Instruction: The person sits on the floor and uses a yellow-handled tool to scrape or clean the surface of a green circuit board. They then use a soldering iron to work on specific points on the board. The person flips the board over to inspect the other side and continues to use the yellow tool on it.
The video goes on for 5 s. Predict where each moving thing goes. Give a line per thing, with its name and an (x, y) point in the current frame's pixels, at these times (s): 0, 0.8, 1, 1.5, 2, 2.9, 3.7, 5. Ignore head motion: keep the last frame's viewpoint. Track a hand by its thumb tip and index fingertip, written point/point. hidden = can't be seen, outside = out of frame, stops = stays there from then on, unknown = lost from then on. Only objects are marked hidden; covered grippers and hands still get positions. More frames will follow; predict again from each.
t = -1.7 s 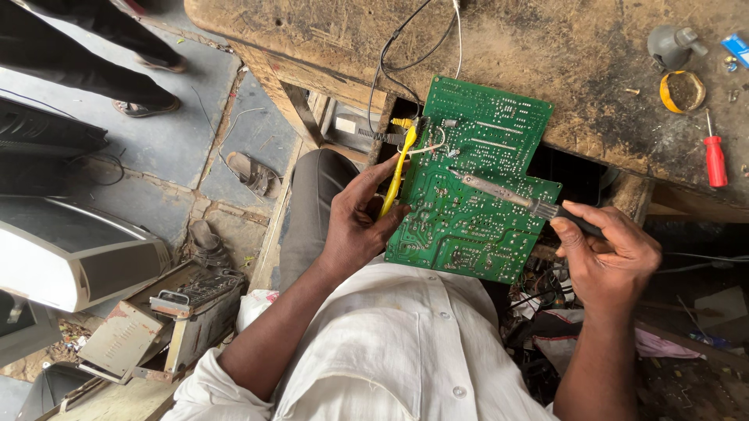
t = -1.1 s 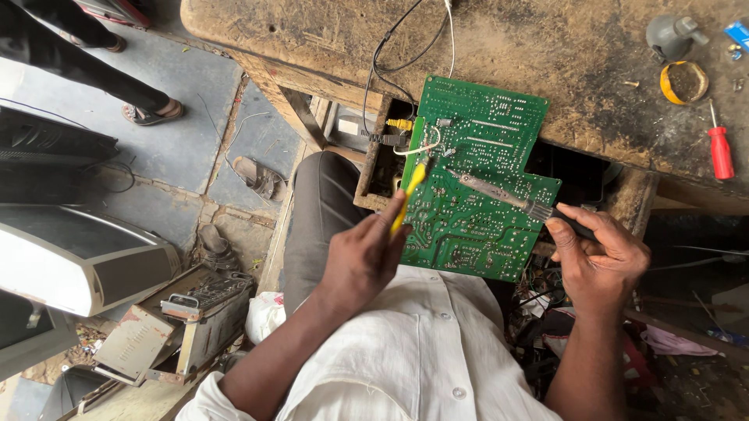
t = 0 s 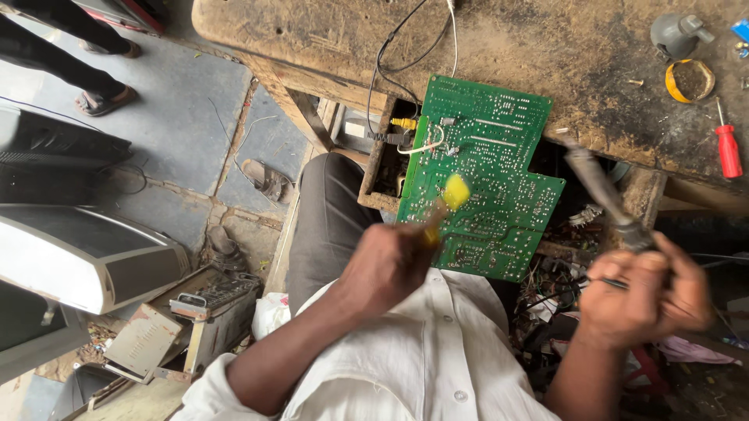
yellow toothbrush: (431, 234) (387, 234) (385, 230) (389, 220) (390, 216) (425, 199) (428, 258) (385, 209)
soldering iron: (627, 227) (536, 225) (535, 225) (532, 222) (532, 220) (529, 222) (549, 233) (526, 218)
left hand: (434, 249)/(443, 212) (398, 243)/(400, 206) (398, 236)/(401, 202) (399, 227)/(403, 190) (399, 224)/(402, 188) (425, 233)/(423, 184) (430, 273)/(447, 238) (394, 213)/(403, 185)
right hand: (647, 249)/(640, 241) (557, 238)/(563, 226) (557, 238)/(561, 226) (551, 232)/(562, 221) (548, 232)/(564, 223) (543, 232)/(559, 221) (572, 247)/(578, 237) (541, 229)/(557, 214)

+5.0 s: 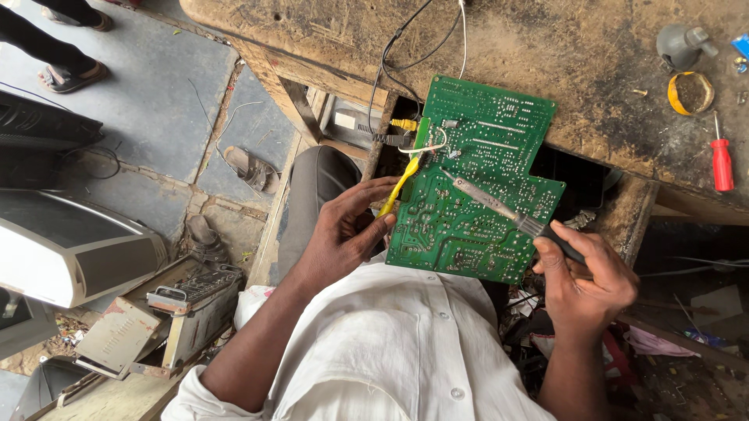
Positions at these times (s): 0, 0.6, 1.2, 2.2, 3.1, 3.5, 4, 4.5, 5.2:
yellow toothbrush: (385, 212) (384, 213) (384, 215) (420, 198) (429, 241) (388, 243) (380, 222) (386, 223) (387, 221)
soldering iron: (527, 225) (524, 221) (523, 221) (520, 222) (582, 247) (538, 241) (527, 244) (523, 244) (512, 252)
left hand: (395, 216)/(404, 187) (395, 218)/(403, 187) (395, 222)/(403, 187) (409, 241)/(421, 191) (422, 250)/(433, 210) (395, 253)/(407, 218) (386, 224)/(394, 202) (396, 226)/(402, 196) (397, 225)/(405, 197)
right hand: (541, 236)/(558, 222) (539, 233)/(553, 219) (536, 233)/(552, 218) (533, 235)/(545, 221) (605, 269)/(601, 262) (561, 256)/(566, 246) (546, 254)/(554, 243) (539, 253)/(549, 244) (519, 264)/(536, 253)

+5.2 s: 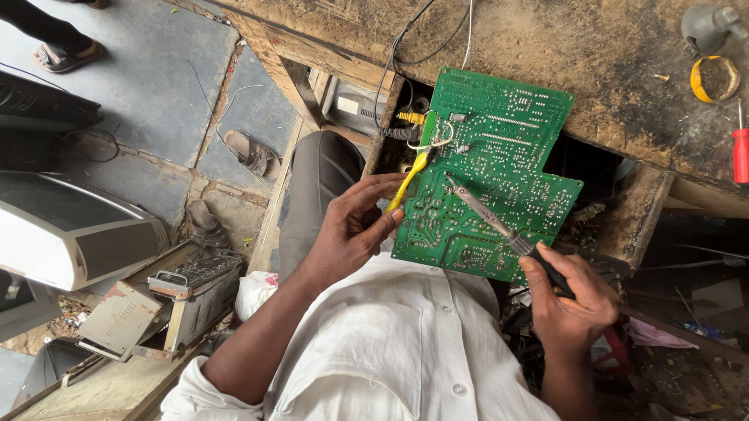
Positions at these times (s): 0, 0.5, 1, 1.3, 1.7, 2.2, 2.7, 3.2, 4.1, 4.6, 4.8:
yellow toothbrush: (391, 209) (394, 213) (425, 192) (428, 191) (417, 222) (394, 236) (385, 208) (392, 208) stops
soldering iron: (518, 243) (517, 240) (514, 239) (513, 239) (630, 273) (544, 257) (526, 259) stops
left hand: (401, 214)/(409, 185) (407, 220)/(407, 179) (412, 230)/(422, 181) (406, 235)/(424, 184) (422, 249)/(425, 215) (399, 251)/(415, 203) (393, 215)/(389, 182) (402, 216)/(401, 177) stops
right hand: (526, 256)/(543, 245) (526, 250)/(541, 240) (522, 250)/(538, 239) (522, 249)/(537, 239) (642, 302)/(644, 294) (562, 275)/(570, 265) (542, 274)/(553, 263) stops

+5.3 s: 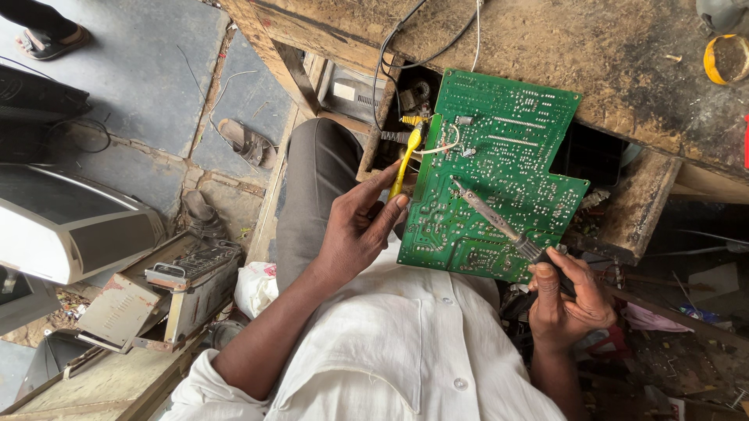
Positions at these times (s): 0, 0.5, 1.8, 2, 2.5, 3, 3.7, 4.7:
yellow toothbrush: (394, 194) (396, 195) (434, 186) (433, 190) (429, 245) (387, 217) (382, 212) (411, 218)
soldering iron: (527, 248) (523, 247) (518, 246) (515, 246) (592, 263) (549, 258) (531, 249) (530, 248)
left hand: (405, 203)/(402, 163) (406, 204)/(405, 163) (408, 230)/(427, 179) (408, 236)/(428, 183) (431, 266)/(452, 223) (393, 234)/(399, 189) (391, 220)/(394, 178) (420, 231)/(424, 181)
right hand: (543, 261)/(552, 251) (532, 258)/(552, 247) (525, 254)/(541, 245) (524, 258)/(537, 250) (614, 290)/(611, 274) (567, 274)/(574, 264) (548, 262)/(557, 251) (539, 257)/(557, 249)

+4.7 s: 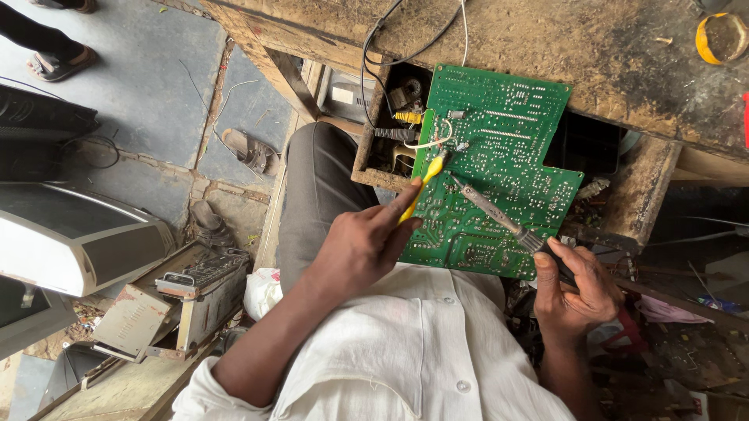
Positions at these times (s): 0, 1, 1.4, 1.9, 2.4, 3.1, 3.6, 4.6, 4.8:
yellow toothbrush: (406, 214) (385, 223) (387, 221) (395, 216) (412, 213) (420, 207) (405, 234) (360, 228) (358, 241)
soldering iron: (529, 240) (535, 238) (533, 235) (539, 227) (542, 224) (614, 239) (586, 235) outside outside
left hand: (416, 227)/(417, 177) (396, 236)/(402, 191) (395, 236)/(403, 187) (404, 229)/(409, 182) (419, 230)/(418, 176) (425, 239)/(434, 224) (412, 255)/(428, 222) (363, 242)/(372, 200) (367, 249)/(376, 208)
right hand: (539, 248)/(556, 240) (553, 252)/(562, 240) (550, 246)/(557, 235) (553, 236)/(567, 230) (553, 231)/(565, 224) (630, 257)/(630, 246) (606, 254)/(607, 244) outside outside

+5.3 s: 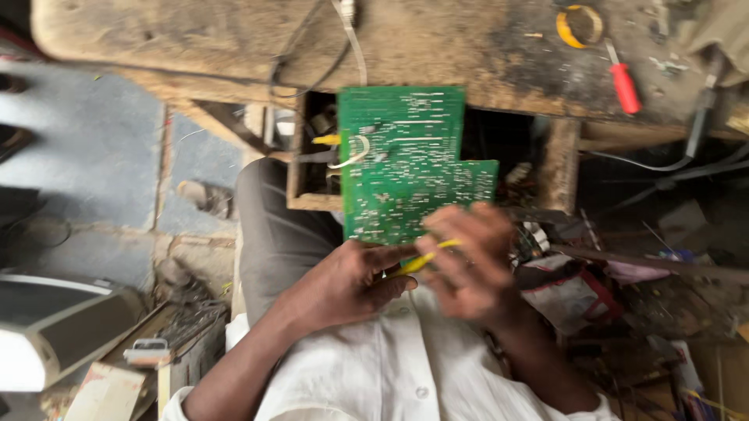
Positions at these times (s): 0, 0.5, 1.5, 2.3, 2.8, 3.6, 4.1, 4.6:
yellow toothbrush: (406, 269) (487, 224) (433, 202) (427, 202) (424, 201) (425, 203) (433, 206) (428, 203)
left hand: (407, 285)/(415, 255) (357, 217)/(347, 185) (368, 189)/(341, 182) (378, 189)/(343, 190) (373, 192)/(345, 194) (375, 196)/(347, 193) (375, 196)/(344, 196) (378, 189)/(346, 197)
right hand: (426, 266)/(429, 241) (484, 222)/(479, 203) (406, 199)/(393, 176) (395, 197)/(383, 180) (393, 199)/(381, 181) (391, 199)/(380, 186) (404, 194)/(395, 176) (395, 197)/(392, 178)

